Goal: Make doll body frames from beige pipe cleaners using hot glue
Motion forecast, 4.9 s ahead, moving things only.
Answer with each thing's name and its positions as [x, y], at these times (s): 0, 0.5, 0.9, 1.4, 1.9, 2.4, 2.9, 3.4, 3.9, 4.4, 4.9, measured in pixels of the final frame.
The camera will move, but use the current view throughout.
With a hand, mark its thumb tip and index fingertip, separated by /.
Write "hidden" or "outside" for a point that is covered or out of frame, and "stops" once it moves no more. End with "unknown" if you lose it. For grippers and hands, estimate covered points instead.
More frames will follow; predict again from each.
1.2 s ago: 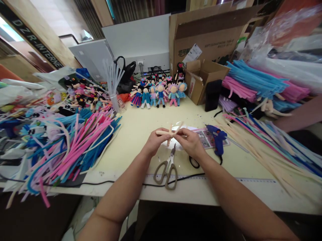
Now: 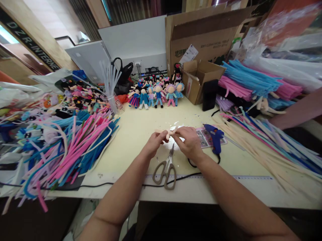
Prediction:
left hand: [166, 130]/[168, 139] [168, 135]/[167, 136] [169, 136]/[167, 136] [169, 136]/[168, 133] [169, 132]/[167, 141] [169, 135]/[168, 135] [169, 137]/[167, 135] [168, 134]/[166, 129] [168, 131]/[168, 137] [167, 135]/[168, 136] [168, 136]/[166, 134]

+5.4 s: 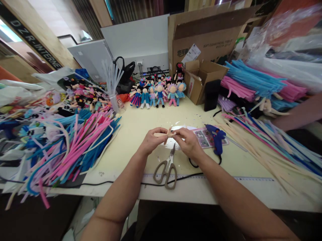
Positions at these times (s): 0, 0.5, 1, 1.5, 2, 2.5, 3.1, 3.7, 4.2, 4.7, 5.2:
beige pipe cleaner doll frame: [168, 135] [171, 133] [168, 136] [167, 135] [167, 134] [167, 135] [164, 132] [168, 129] [166, 126] stops
blue hot glue gun: [217, 137] [217, 137] [217, 137] [217, 137] [217, 137] [217, 137] [217, 137] [218, 136] [224, 125] [198, 126] [196, 128]
left hand: [170, 137]/[168, 135] [167, 128]/[170, 140] [169, 134]/[170, 136] [170, 135]/[169, 135] [170, 136]/[169, 135] [171, 137]/[170, 135] [167, 133]/[165, 133] [172, 129]/[169, 129] [170, 126]/[167, 127] stops
right hand: [172, 136]/[171, 136] [176, 134]/[174, 132] [173, 136]/[171, 134] [172, 136]/[171, 134] [172, 136]/[172, 134] [173, 136]/[172, 136] [179, 132]/[178, 125] [213, 139]/[219, 137] [216, 126]/[213, 127] [193, 129]/[192, 135] [192, 130]/[192, 137]

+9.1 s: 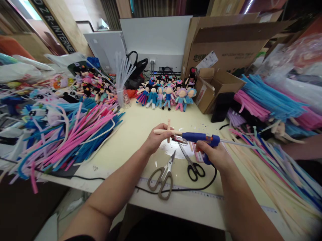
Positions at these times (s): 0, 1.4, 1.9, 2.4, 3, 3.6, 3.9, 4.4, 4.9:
beige pipe cleaner doll frame: [169, 131] [169, 132] [169, 132] [167, 130] [167, 131] [160, 130] [158, 128] [162, 129] [164, 131]
blue hot glue gun: [202, 140] [204, 140] [206, 139] [236, 141] [231, 156] [236, 163] stops
black-handled scissors: [191, 164] [191, 164] [191, 164] [191, 164] [191, 164] [195, 165] [186, 162] [185, 156] [184, 156]
left hand: [173, 132]/[171, 132] [173, 132]/[172, 132] [172, 131]/[170, 133] [170, 130]/[169, 131] [171, 131]/[169, 130] [163, 129]/[163, 129] [161, 128]/[161, 127] [165, 130]/[164, 128] [167, 132]/[165, 129]
right hand: [197, 142]/[197, 149] [198, 141]/[197, 149] [201, 139]/[197, 148] [225, 143]/[225, 146] [222, 174]/[226, 184] [190, 161]/[191, 160] [180, 153]/[178, 150] [177, 144]/[172, 140] [176, 145]/[173, 140]

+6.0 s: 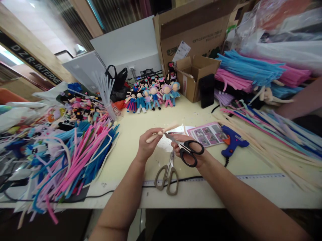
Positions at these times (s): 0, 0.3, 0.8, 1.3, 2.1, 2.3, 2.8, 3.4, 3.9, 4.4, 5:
beige pipe cleaner doll frame: [160, 134] [163, 135] [164, 136] [157, 131] [157, 131] [157, 132] [155, 132] [155, 132] [155, 132] [167, 139] [168, 141]
black-handled scissors: [183, 146] [185, 146] [185, 146] [183, 146] [168, 142] [167, 142] [169, 142] [177, 149] [190, 150] [190, 164] [190, 164]
left hand: [162, 136]/[162, 132] [163, 138]/[164, 133] [165, 139]/[167, 135] [159, 132]/[157, 130] [156, 130]/[156, 131] [156, 130]/[157, 131] [159, 131]/[157, 133] [158, 131]/[157, 132] [156, 130]/[156, 131] [170, 141]/[170, 141] [171, 144]/[171, 144]
right hand: [173, 138]/[171, 136] [174, 136]/[171, 136] [174, 137]/[171, 138] [172, 137]/[169, 136] [170, 145]/[164, 133] [168, 145]/[163, 134] [170, 144]/[164, 134] [172, 138]/[169, 131] [187, 138]/[185, 134] [170, 144]/[173, 142] [170, 145]/[173, 147]

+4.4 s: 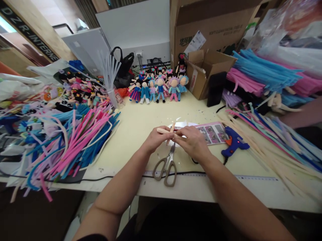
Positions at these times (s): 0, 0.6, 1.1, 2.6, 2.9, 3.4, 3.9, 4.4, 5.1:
beige pipe cleaner doll frame: [170, 133] [171, 134] [172, 139] [172, 132] [172, 132] [173, 133] [172, 132] [172, 136] [172, 130]
left hand: [174, 134]/[173, 135] [174, 137]/[174, 137] [173, 139]/[173, 140] [170, 130]/[170, 131] [171, 131]/[170, 132] [172, 131]/[169, 134] [171, 129]/[170, 133] [172, 131]/[169, 134] [169, 126]/[170, 132]
right hand: [173, 137]/[176, 136] [174, 138]/[175, 141] [176, 141]/[175, 145] [174, 131]/[172, 136] [170, 136]/[173, 139] [169, 135]/[171, 141] [167, 137]/[168, 141] [169, 134]/[171, 140] [169, 135]/[168, 139]

